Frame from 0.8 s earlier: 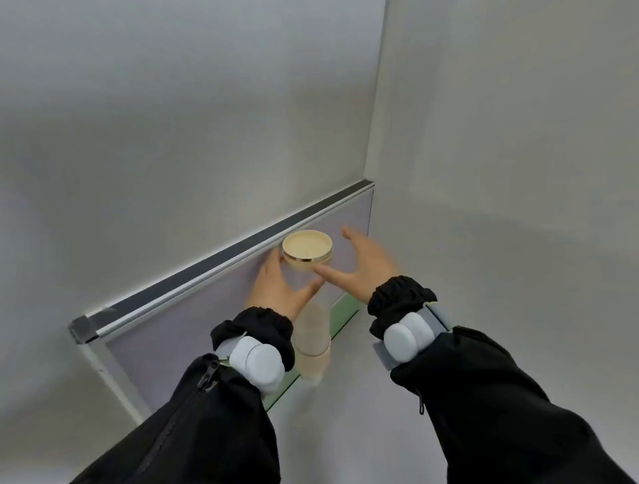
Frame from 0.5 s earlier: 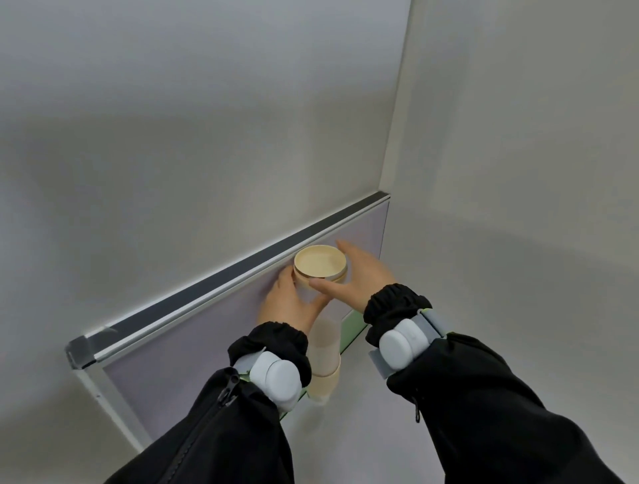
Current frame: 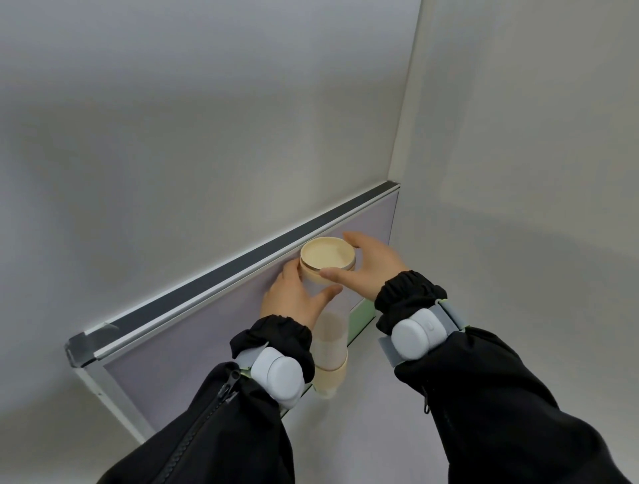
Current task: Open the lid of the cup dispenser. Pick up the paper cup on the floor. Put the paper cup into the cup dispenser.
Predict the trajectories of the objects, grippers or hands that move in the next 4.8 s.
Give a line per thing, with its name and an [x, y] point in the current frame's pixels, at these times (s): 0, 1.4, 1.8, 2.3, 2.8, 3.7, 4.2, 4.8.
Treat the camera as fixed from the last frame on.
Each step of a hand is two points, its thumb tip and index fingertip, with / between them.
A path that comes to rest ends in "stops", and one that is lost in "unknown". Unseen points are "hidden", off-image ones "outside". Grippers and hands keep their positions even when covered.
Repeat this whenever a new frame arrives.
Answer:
beige round hinged dispenser lid: [327, 253] [352, 223] stops
stack of white paper cups: hidden hidden hidden outside outside outside outside [463, 428]
left hand: [340, 285]/[303, 261] [340, 294]/[306, 258] [386, 321]/[364, 285] outside/[512, 401] outside outside outside [457, 443]/[445, 391]
right hand: [321, 270]/[341, 235] [380, 207]/[363, 238] [427, 255]/[425, 258] [571, 459]/[568, 413] outside outside outside [468, 450]/[485, 407]

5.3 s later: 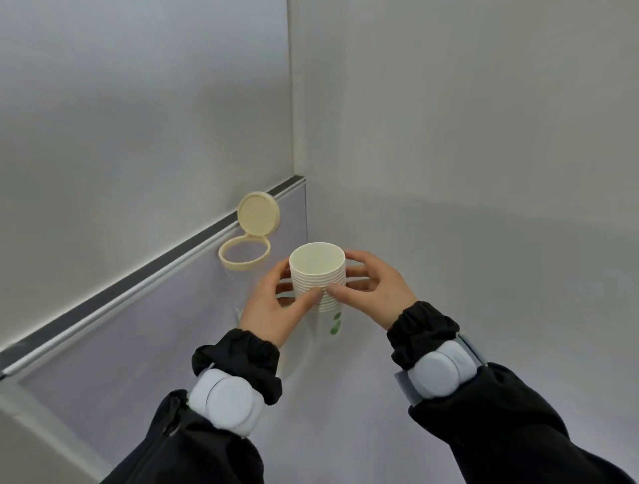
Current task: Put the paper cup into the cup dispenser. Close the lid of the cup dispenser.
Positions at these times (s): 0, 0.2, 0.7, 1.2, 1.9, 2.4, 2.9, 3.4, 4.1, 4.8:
beige round hinged dispenser lid: [259, 214] [259, 214] [259, 214] [259, 214] [259, 214] [259, 214] [259, 214] [259, 214] [261, 216] [245, 243]
stack of white paper cups: [319, 286] [299, 258] [240, 191] [245, 226] [248, 254] [252, 281] [254, 284] [256, 287] [255, 307] [255, 307]
left hand: [317, 286]/[299, 255] [298, 256]/[279, 223] [242, 185]/[222, 154] [247, 229]/[234, 204] [250, 254]/[232, 233] [253, 269]/[231, 244] [253, 271]/[243, 269] [253, 273]/[243, 266] [250, 270]/[230, 250] [247, 269]/[234, 252]
right hand: [326, 288]/[332, 252] [307, 259]/[318, 229] [247, 192]/[261, 162] [251, 233]/[261, 207] [253, 254]/[262, 230] [261, 251]/[271, 223] [265, 252]/[272, 229] [266, 253]/[275, 232] [272, 222]/[280, 197] [250, 280]/[256, 241]

